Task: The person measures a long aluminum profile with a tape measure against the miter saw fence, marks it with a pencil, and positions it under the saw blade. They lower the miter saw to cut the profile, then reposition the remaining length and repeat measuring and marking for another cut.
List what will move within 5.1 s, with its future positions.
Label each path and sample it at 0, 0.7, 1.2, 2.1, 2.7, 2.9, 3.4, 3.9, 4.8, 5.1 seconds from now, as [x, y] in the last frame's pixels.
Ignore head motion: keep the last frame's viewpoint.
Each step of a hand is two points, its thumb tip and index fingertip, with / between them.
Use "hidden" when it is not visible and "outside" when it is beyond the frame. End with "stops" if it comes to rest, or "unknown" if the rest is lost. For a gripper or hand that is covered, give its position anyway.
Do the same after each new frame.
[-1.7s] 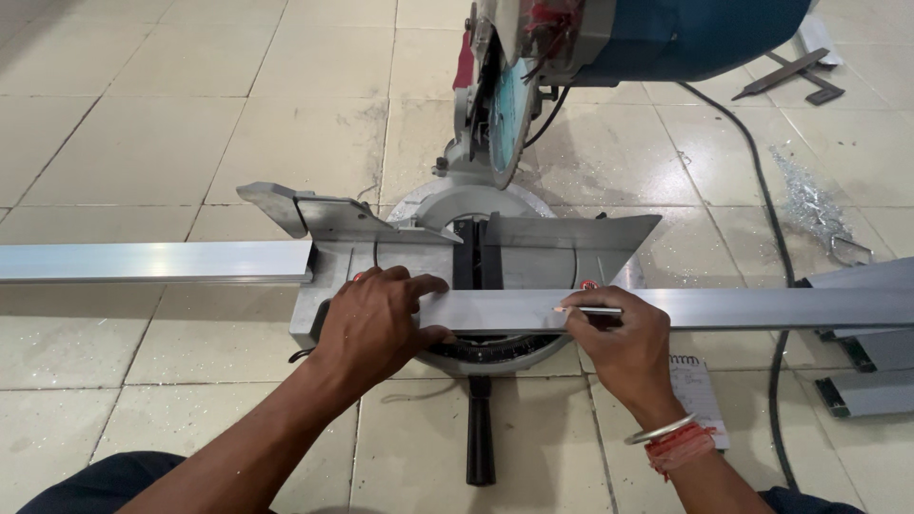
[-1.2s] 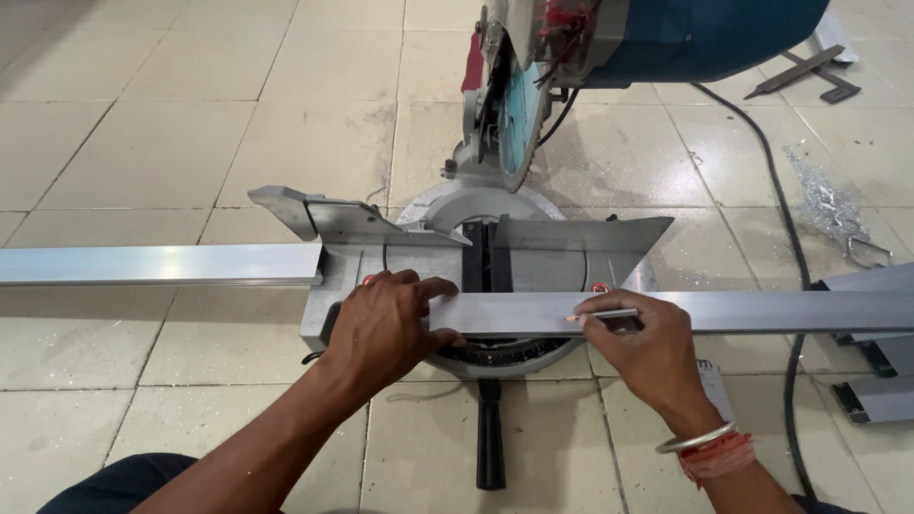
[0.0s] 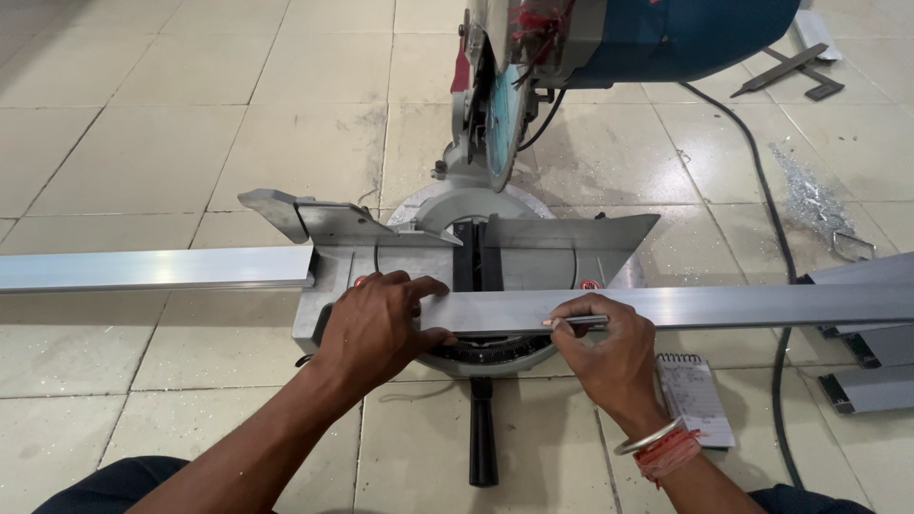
pencil: [577, 321] [575, 322] [575, 321] [588, 307] [589, 306] [587, 306] [586, 308] [597, 304] stops
right hand: [558, 322]/[556, 317] [559, 324]/[557, 319] [557, 323]/[556, 318] [573, 312]/[573, 299] [574, 311]/[574, 298] [573, 310]/[575, 298] [569, 311]/[575, 300] [581, 305]/[579, 297] stops

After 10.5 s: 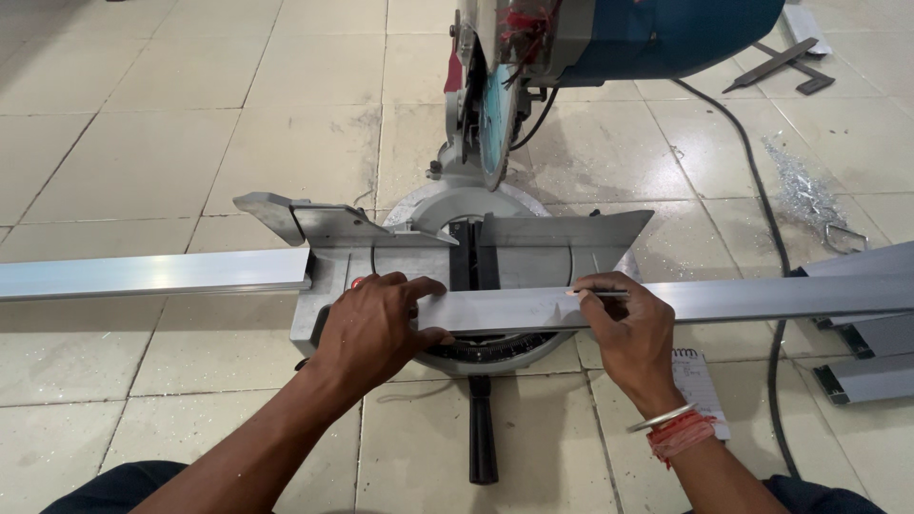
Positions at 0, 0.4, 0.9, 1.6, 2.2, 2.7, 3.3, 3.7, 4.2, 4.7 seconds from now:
pencil: [597, 293] [596, 293] [596, 291] [596, 290] [596, 290] [596, 290] [595, 290] [595, 292] [597, 293] [616, 270]
right hand: [585, 295]/[580, 287] [583, 295]/[580, 289] [583, 296]/[579, 288] [583, 292]/[578, 287] [584, 293]/[579, 286] [584, 291]/[579, 284] [584, 293]/[577, 288] [583, 296]/[577, 289] [584, 296]/[578, 291] [586, 293]/[600, 251]

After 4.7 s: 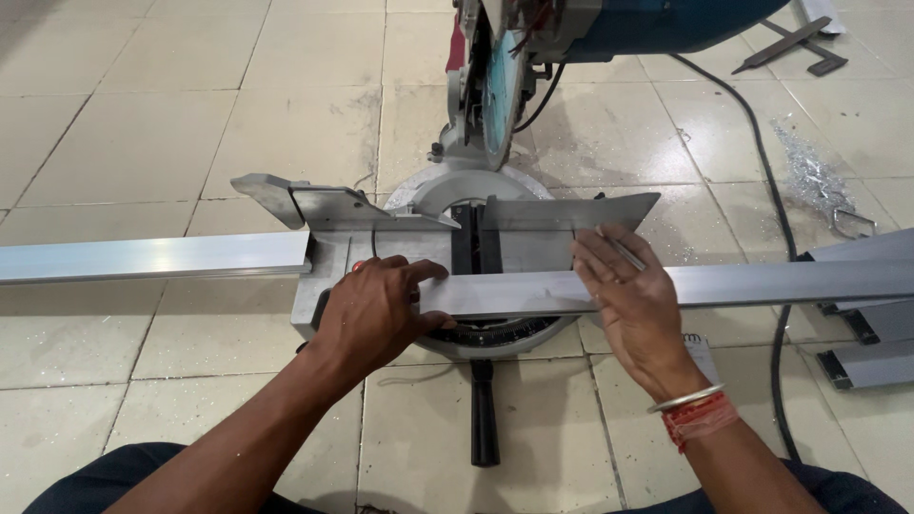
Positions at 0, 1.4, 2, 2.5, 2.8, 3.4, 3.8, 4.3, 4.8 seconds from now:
pencil: [623, 253] [625, 249] [625, 250] [640, 241] [620, 261] [603, 273] stops
right hand: [592, 276]/[606, 233] [599, 285]/[607, 232] [600, 281]/[608, 231] [635, 236]/[615, 232] [601, 263]/[596, 265] [590, 278]/[585, 267] stops

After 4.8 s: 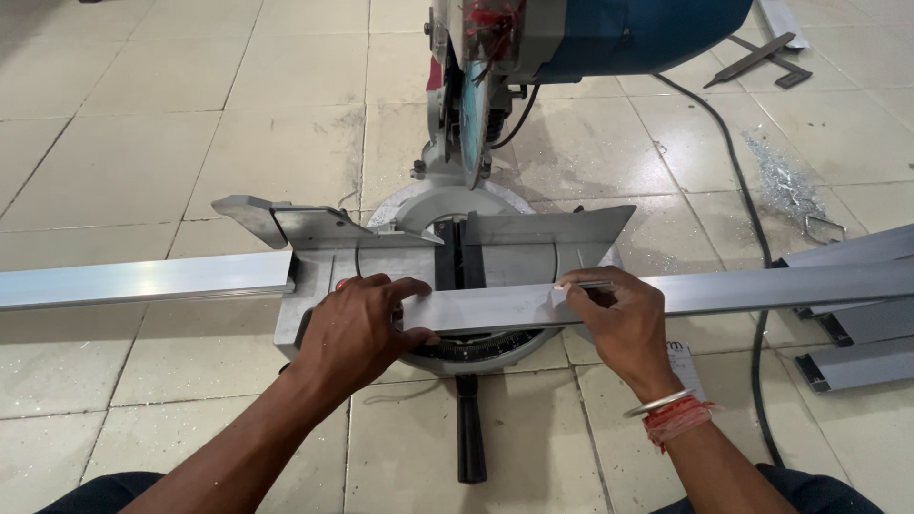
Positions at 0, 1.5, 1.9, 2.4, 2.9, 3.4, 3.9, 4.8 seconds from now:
pencil: [584, 286] [590, 284] [588, 285] [590, 283] [582, 282] [594, 280] [615, 270] [600, 272]
right hand: [572, 288]/[567, 282] [579, 287]/[573, 281] [575, 290]/[571, 283] [580, 288]/[573, 283] [571, 287]/[564, 281] [583, 284]/[575, 280] [601, 274]/[592, 269] [591, 273]/[581, 277]

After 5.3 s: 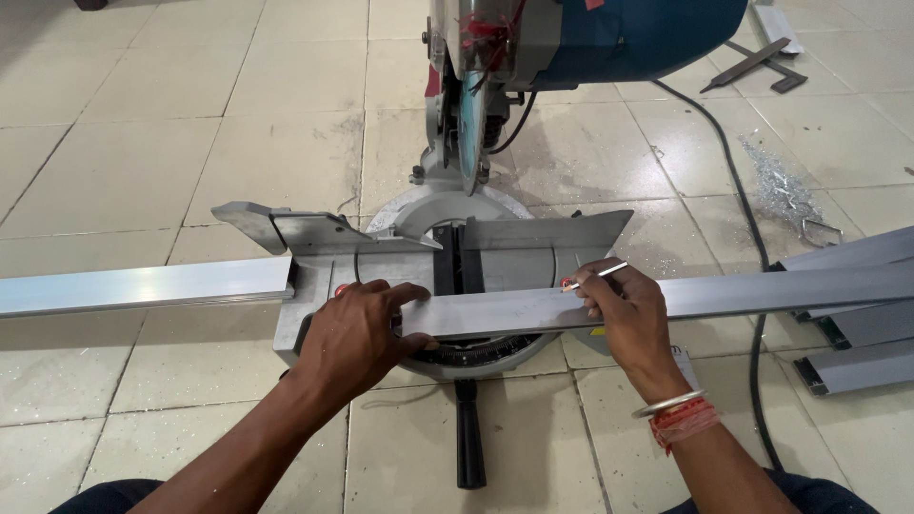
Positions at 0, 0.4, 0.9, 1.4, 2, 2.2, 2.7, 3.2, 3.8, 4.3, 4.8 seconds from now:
pencil: [596, 277] [595, 277] [593, 278] [594, 278] [576, 294] [583, 291] stops
right hand: [585, 276]/[576, 282] [583, 277]/[575, 283] [583, 278]/[574, 283] [583, 278]/[574, 283] [565, 297]/[555, 292] [573, 294]/[562, 289] stops

